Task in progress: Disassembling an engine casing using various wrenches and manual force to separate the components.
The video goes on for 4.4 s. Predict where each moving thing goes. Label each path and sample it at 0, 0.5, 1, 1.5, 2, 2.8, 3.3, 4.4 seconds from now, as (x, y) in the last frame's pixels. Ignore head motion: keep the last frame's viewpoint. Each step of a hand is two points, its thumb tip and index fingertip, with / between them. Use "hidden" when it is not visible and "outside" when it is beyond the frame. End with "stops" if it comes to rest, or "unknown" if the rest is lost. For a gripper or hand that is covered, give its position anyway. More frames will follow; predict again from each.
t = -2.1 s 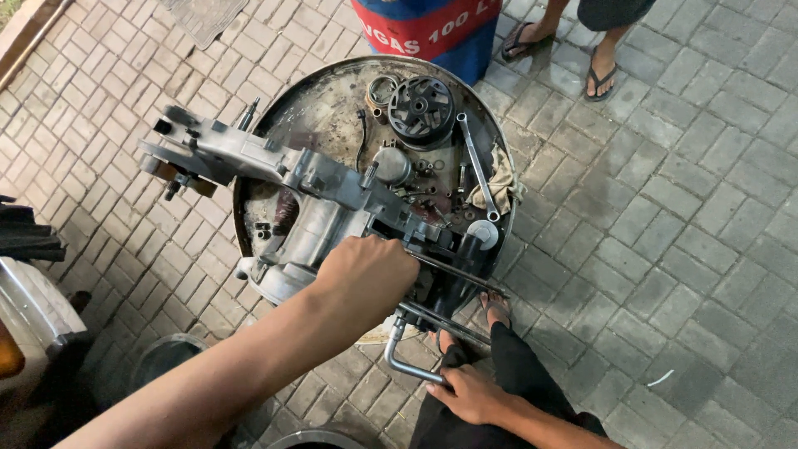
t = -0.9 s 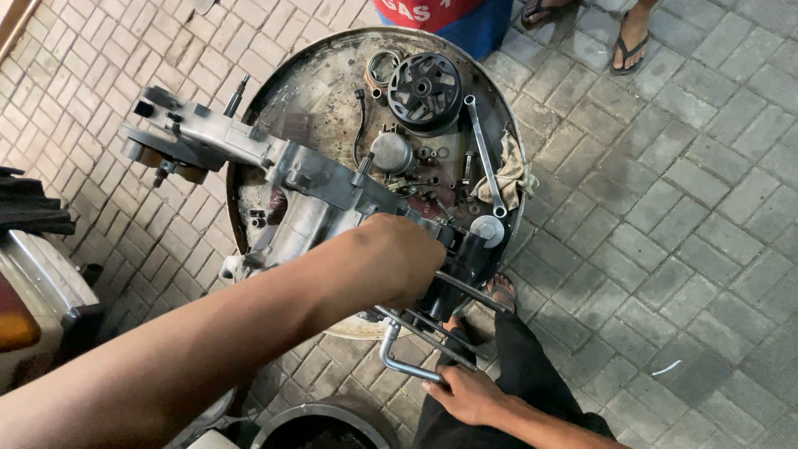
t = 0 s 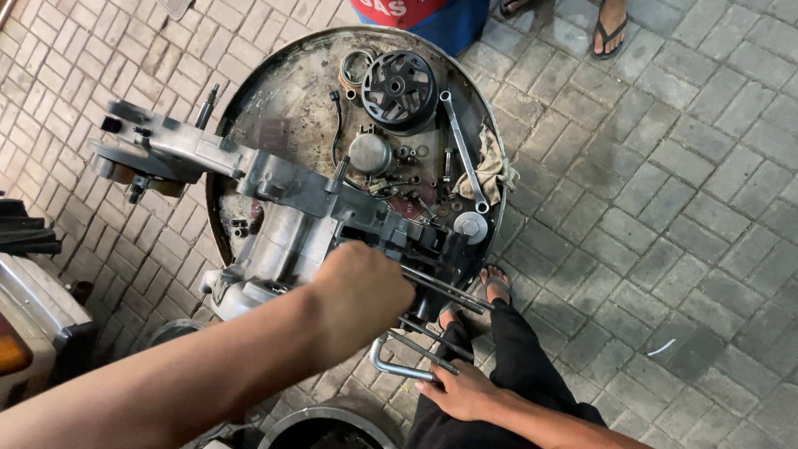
chrome double ring wrench: hidden (343, 290) (338, 275) (359, 301) (351, 299) (365, 275) (379, 291) (435, 304)
left hand: (377, 307)/(371, 316) (364, 301)/(356, 304) (335, 273)/(336, 290) (329, 322)/(318, 340) (309, 322)/(296, 339) (368, 285)/(384, 275) (384, 297)/(400, 282) (434, 308)/(407, 329)

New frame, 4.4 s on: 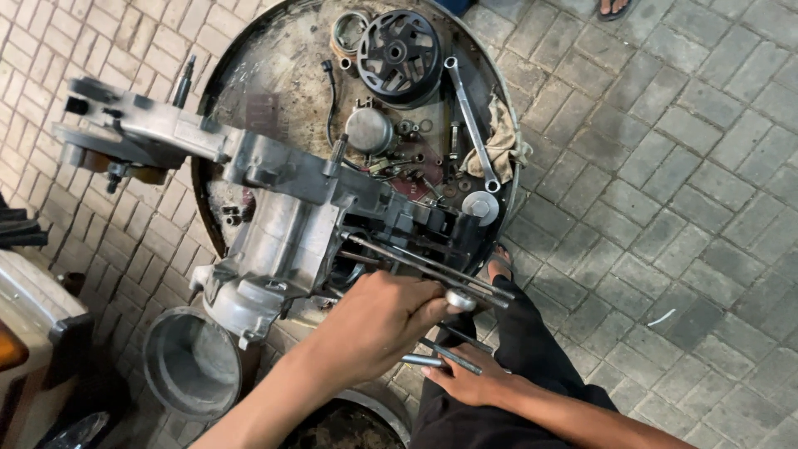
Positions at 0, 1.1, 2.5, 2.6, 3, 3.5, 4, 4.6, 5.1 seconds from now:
grey metal engine casing: (294, 202) (283, 207) (287, 191) (287, 193) (286, 189) (287, 191) (287, 187) (298, 215) (295, 210)
L-shaped chrome socket wrench: (421, 359) (426, 356) (441, 334) (441, 336) (443, 337) (446, 344) (447, 333) (460, 341) (458, 324)
left hand: (452, 305)/(421, 326) (433, 299)/(419, 331) (454, 322)/(442, 324) (457, 317)/(443, 321) (454, 308)/(431, 318) (457, 306)/(423, 313) (465, 309)/(430, 313) (481, 323)/(430, 336) (486, 330)/(452, 336)
right hand: (422, 367)/(450, 374) (432, 353)/(473, 382) (451, 336)/(475, 356) (450, 336)/(479, 355) (453, 342)/(489, 364) (456, 344)/(486, 360) (460, 342)/(496, 353) (468, 363)/(489, 368) (478, 340)/(504, 360)

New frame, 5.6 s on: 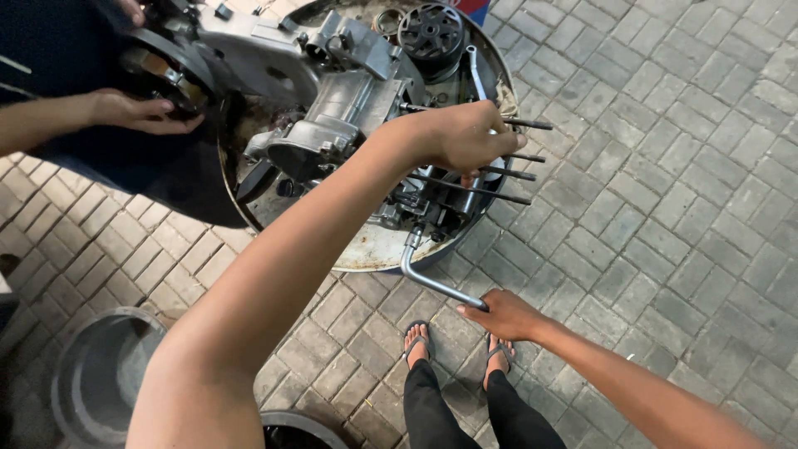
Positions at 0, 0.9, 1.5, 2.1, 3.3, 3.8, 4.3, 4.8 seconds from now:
grey metal engine casing: (343, 106) (341, 115) (343, 113) (329, 109) (321, 84) stops
L-shaped chrome socket wrench: (446, 289) (438, 295) (438, 293) (446, 303) (471, 268) (532, 280) (584, 320) (522, 323)
chrome double ring wrench: (494, 133) (493, 153) (503, 142) (528, 63) outside (591, 382) (661, 384) (551, 365)
left hand: (509, 139)/(495, 167) (514, 159)/(506, 172) (534, 144)/(498, 151) (561, 80)/(525, 57) outside (437, 445)/outside (540, 410)/(550, 435) (516, 387)/(510, 402)
right hand: (465, 307)/(491, 328) (456, 314)/(481, 335) (451, 313)/(481, 331) (455, 327)/(489, 351) (485, 300)/(500, 324) (549, 317)/(586, 342) (633, 380)/(576, 387) (530, 380)/(515, 382)

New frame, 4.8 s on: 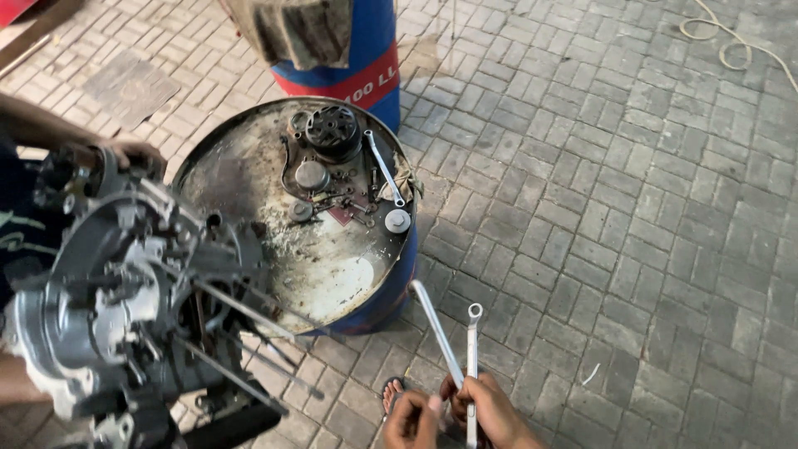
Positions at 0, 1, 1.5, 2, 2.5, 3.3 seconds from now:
grey metal engine casing: (131, 299) (131, 299) (131, 299) (131, 299) (191, 252) (162, 260)
L-shaped chrome socket wrench: (444, 343) (427, 372) (451, 362) (443, 360) (397, 359) (401, 348)
chrome double ring wrench: (473, 374) (497, 389) (454, 370) (455, 331) (403, 309) (405, 299)
left hand: (438, 397)/(437, 413) (436, 371)/(435, 386) (442, 381)/(464, 378) (412, 432)/(422, 391) (286, 383)/(250, 351) (334, 349)/(319, 315)
right hand: (458, 392)/(446, 397) (488, 401)/(479, 415) (445, 377)/(443, 398) (438, 345)/(438, 360) (365, 329)/(385, 341) (384, 282)/(392, 300)

